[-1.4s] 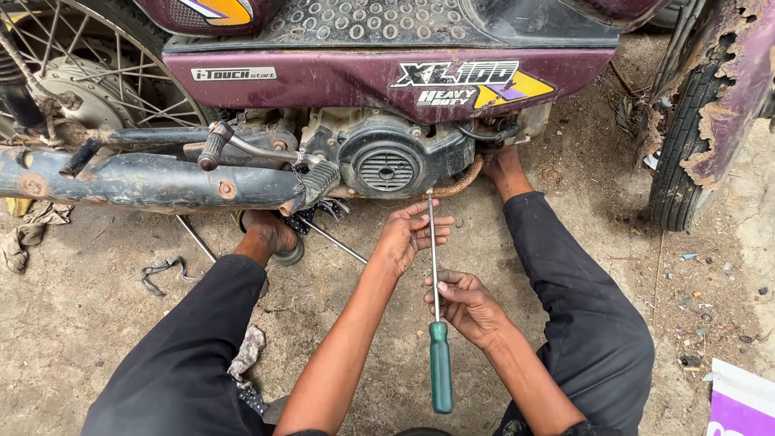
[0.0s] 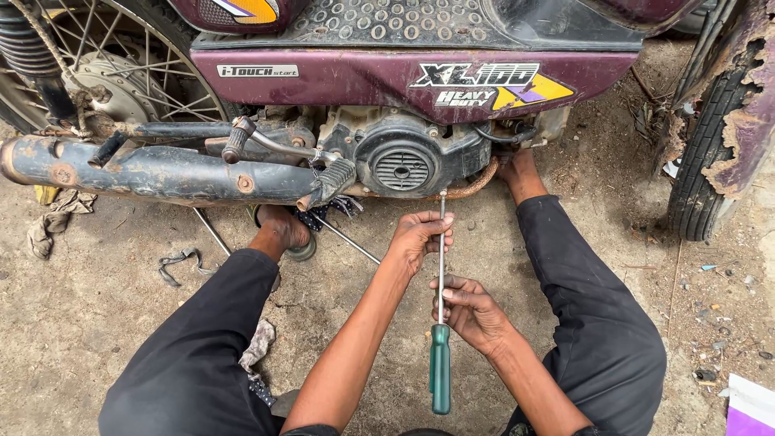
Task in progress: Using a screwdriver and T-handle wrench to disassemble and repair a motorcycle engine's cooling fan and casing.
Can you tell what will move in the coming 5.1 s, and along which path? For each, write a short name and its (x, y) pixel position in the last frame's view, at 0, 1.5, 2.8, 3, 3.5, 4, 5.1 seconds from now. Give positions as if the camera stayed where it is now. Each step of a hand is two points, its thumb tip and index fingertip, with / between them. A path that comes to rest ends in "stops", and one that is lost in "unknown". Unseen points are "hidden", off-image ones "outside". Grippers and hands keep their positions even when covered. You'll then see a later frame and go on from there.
green-handled screwdriver: (441, 309) (440, 318) (381, 319) (368, 314) stops
left hand: (450, 219)/(452, 218) (436, 193)/(442, 198) (376, 209)/(381, 217) (379, 212)/(378, 213) stops
right hand: (444, 292)/(434, 286) (436, 300)/(440, 301) (376, 307)/(379, 305) (365, 302)/(366, 302) stops

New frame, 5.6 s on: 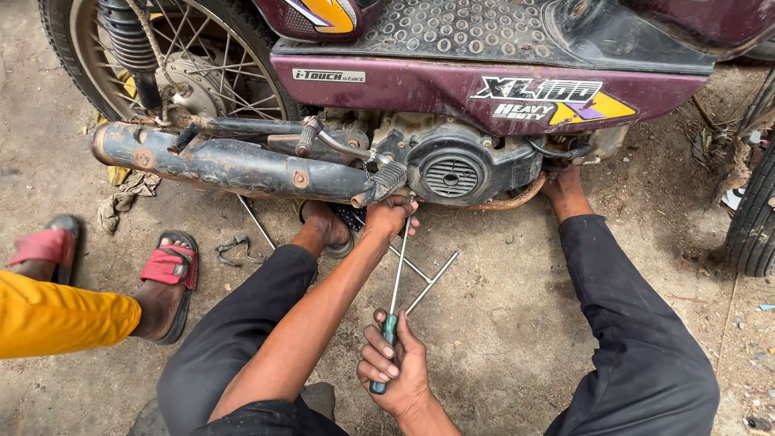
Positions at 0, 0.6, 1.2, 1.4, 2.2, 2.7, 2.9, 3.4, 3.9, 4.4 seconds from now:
green-handled screwdriver: (395, 298) (402, 297) (401, 295) (397, 296) (400, 295) (397, 300) (390, 301) (403, 300) (428, 311) (460, 306)
left hand: (416, 204)/(413, 205) (423, 214)/(413, 218) (414, 212)/(409, 214) (408, 212)/(410, 205) (403, 198)/(408, 193) (410, 194)/(411, 197) (404, 198)/(412, 201) (405, 195)/(413, 201) (407, 213)/(413, 219) (415, 271)/(415, 269)
right hand: (403, 312)/(382, 319) (403, 267)/(391, 277) (396, 274)/(401, 272) (403, 269)/(395, 271) (400, 276)/(396, 277) (405, 269)/(394, 277) (395, 278)/(387, 277) (402, 272)/(398, 273) (420, 297)/(426, 293) (449, 295)/(457, 294)

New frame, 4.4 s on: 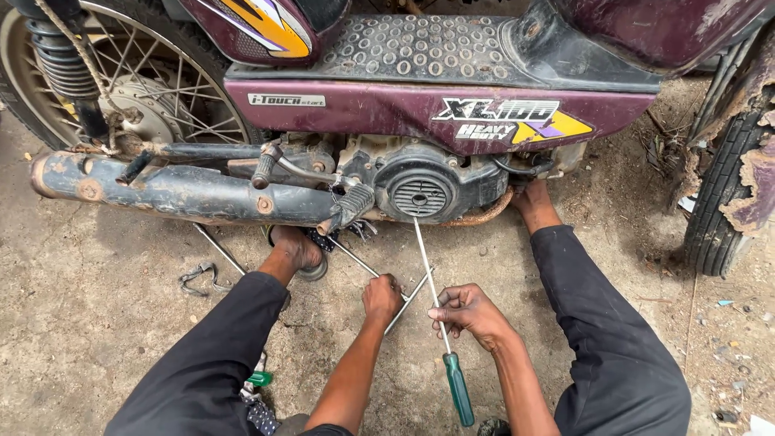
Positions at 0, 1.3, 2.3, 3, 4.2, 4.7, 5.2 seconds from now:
green-handled screwdriver: (442, 325) (463, 292) (466, 287) (466, 282) (449, 280) (462, 283) (463, 286)
left hand: (395, 287)/(396, 285) (468, 192)/(467, 190) (466, 183)/(465, 186) (470, 182)/(470, 192) (469, 183)/(466, 186) (471, 182)/(462, 187) (471, 188)/(469, 197)
right hand: (430, 314)/(438, 312) (464, 255)/(457, 255) (487, 306)/(467, 308) (476, 263)/(436, 263) (463, 254)/(446, 255) (472, 258)/(460, 262) (475, 246)/(457, 260)

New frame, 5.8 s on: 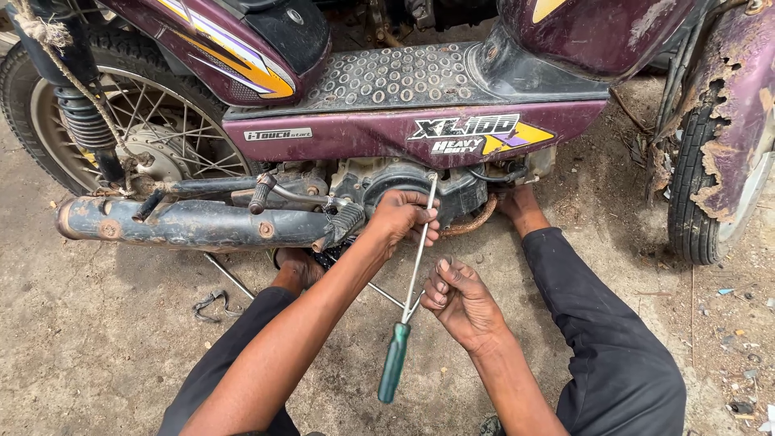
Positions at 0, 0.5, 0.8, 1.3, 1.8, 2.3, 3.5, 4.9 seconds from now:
green-handled screwdriver: (411, 294) (407, 295) (414, 297) (421, 299) (417, 300) (427, 305) (441, 330) (439, 316)
left hand: (436, 209)/(436, 208) (428, 200)/(434, 202) (428, 205)/(433, 204) (441, 207)/(433, 212) (428, 199)/(438, 198) (439, 208)/(439, 210) (402, 286)/(396, 282) (385, 193)/(362, 180)
right hand: (444, 265)/(449, 276) (414, 292)/(401, 296) (417, 295)/(410, 300) (424, 290)/(420, 295) (422, 292)/(408, 286) (432, 284)/(420, 290) (437, 325)/(441, 326) (438, 313)/(439, 316)

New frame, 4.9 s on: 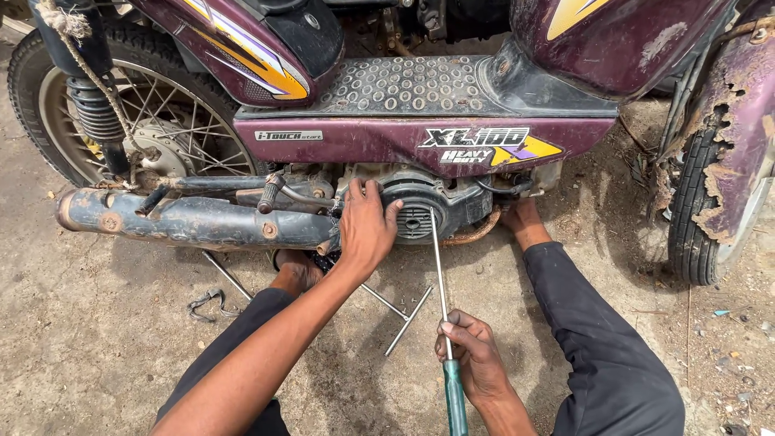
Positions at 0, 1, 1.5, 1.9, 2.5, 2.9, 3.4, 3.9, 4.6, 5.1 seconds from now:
green-handled screwdriver: (446, 329) (428, 357) stops
round vented fan cover: (414, 212) (405, 217) (414, 219) (413, 219) (414, 218) (414, 219) (407, 228) (407, 234) (405, 285) (409, 333)
left hand: (397, 204)/(374, 189) (388, 195)/(375, 189) (396, 199)/(376, 191) (396, 197)/(374, 188) (399, 198)/(374, 195) (374, 228)/(360, 206) (355, 229)/(353, 217) (358, 238)/(356, 212) (376, 256)/(381, 237) (399, 312)/(393, 299)
right hand: (445, 327)/(444, 330) (426, 341)/(428, 334) (465, 234)/(452, 235) (456, 242)/(450, 243) (440, 238)/(422, 240) (445, 240)/(427, 238) (443, 245)/(426, 242) (444, 249)/(430, 242) (452, 274)/(437, 267) (435, 313)/(430, 307)

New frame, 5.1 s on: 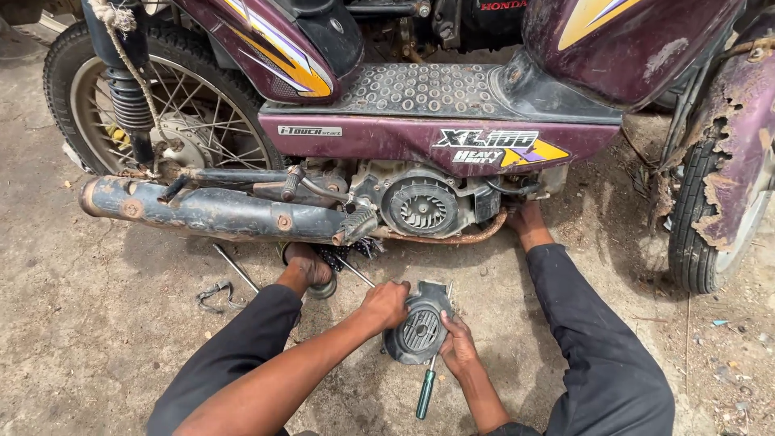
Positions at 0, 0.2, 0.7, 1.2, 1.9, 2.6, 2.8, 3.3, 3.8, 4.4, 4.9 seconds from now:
green-handled screwdriver: (435, 356) (435, 356) (435, 351) (435, 330) (415, 328) (427, 320) (428, 318) (428, 315) (432, 315) (435, 310) (433, 305)
round vented fan cover: (419, 326) (401, 342) (372, 329) stops
left hand: (408, 308)/(403, 295) (389, 317)/(394, 311) (391, 251)/(420, 211) (396, 204)/(407, 176) (436, 247)/(437, 241) (444, 240)/(439, 236) (442, 238)/(439, 235) (444, 242)/(441, 254) (445, 238)/(445, 250) (445, 232)/(448, 246) (459, 294)/(444, 300)
right hand: (443, 312)/(438, 308) (424, 336)/(421, 344) (422, 368)/(443, 365) (428, 343)/(424, 341) (411, 349)/(399, 347) (423, 333)/(407, 335) (427, 332)/(407, 334) (434, 329)/(412, 324) (442, 352)/(414, 335) (443, 335)/(423, 346) (444, 329)/(424, 340)

